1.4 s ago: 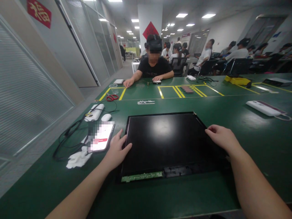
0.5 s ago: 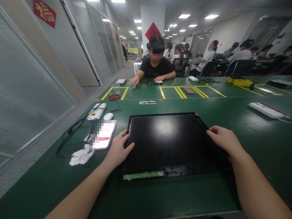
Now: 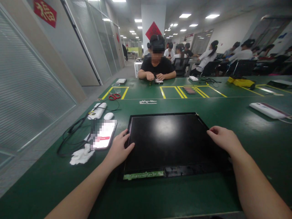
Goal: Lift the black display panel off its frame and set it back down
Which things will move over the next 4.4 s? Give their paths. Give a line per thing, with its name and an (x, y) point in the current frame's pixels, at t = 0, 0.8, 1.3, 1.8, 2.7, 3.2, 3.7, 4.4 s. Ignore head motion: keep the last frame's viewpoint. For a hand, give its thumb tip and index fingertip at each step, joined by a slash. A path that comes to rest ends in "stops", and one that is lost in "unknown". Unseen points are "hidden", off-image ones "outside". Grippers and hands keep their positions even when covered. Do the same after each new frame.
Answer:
black display panel: (170, 141) (170, 141) (170, 141) (170, 141) (167, 139) (166, 139) stops
left hand: (133, 143)/(132, 135) (132, 142)/(132, 132) (129, 141)/(129, 137) (127, 141)/(131, 135) (131, 134)/(126, 127) (131, 133)/(132, 128) (134, 138)/(133, 130) (132, 137)/(131, 126)

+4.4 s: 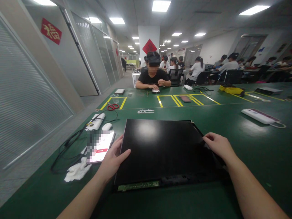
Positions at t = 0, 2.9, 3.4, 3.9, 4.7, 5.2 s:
black display panel: (162, 148) (219, 124) (219, 124) (220, 123) (218, 123) (201, 122)
left hand: (131, 148)/(130, 137) (132, 150)/(133, 147) (133, 151)/(134, 148) (134, 152)/(135, 149) stops
right hand: (204, 137)/(204, 140) (231, 135)/(232, 132) (229, 136)/(230, 132) (225, 136)/(229, 132) (227, 132)/(227, 126) (207, 129)/(200, 130)

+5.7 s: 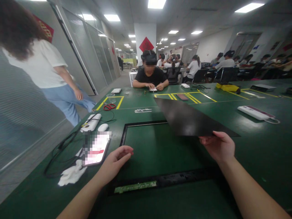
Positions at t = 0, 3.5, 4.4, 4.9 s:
black display panel: (192, 119) (161, 148) stops
left hand: (133, 154)/(134, 151) (123, 141)/(125, 135) (124, 148)/(126, 138) (125, 149)/(126, 141)
right hand: (212, 132)/(209, 132) (201, 133)/(200, 133) (198, 136)/(197, 136) (197, 137)/(197, 137)

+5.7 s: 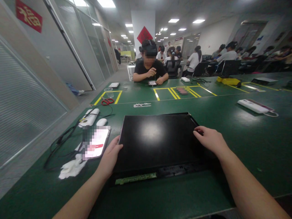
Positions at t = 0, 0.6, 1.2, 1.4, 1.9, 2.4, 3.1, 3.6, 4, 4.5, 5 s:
left hand: (124, 144)/(125, 134) (124, 144)/(126, 135) (125, 144)/(126, 136) (125, 144)/(126, 136) (125, 144)/(127, 135) (124, 142)/(126, 133) (126, 147)/(127, 140) (126, 148)/(126, 141) (127, 148)/(126, 141) (127, 150)/(127, 141) (124, 147)/(122, 136)

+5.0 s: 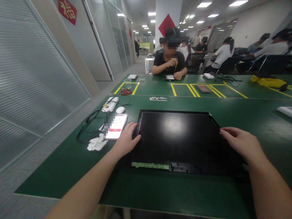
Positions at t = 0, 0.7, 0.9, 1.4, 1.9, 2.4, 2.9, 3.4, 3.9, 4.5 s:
black display panel: (179, 136) (179, 136) (179, 136) (177, 134) (176, 133) (175, 132) (175, 133) (175, 133) (175, 132) (178, 128)
left hand: (139, 135)/(138, 125) (136, 134)/(141, 131) (136, 131)/(141, 126) (137, 129)/(139, 122) (138, 128)/(134, 118) (141, 125)/(141, 123) (141, 128)/(145, 122) (142, 131)/(143, 124) (142, 131)/(143, 121) (141, 132)/(142, 119)

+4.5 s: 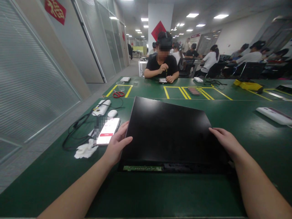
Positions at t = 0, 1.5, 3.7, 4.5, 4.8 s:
black display panel: (170, 131) (233, 116) (195, 121) (161, 129) (157, 130)
left hand: (133, 136)/(134, 122) (139, 139)/(141, 137) (116, 122)/(126, 122) (119, 128)/(122, 119) (118, 127)/(121, 118)
right hand: (209, 128)/(209, 130) (253, 130)/(249, 123) (241, 132)/(242, 129) (209, 132)/(205, 127) (210, 130)/(208, 127)

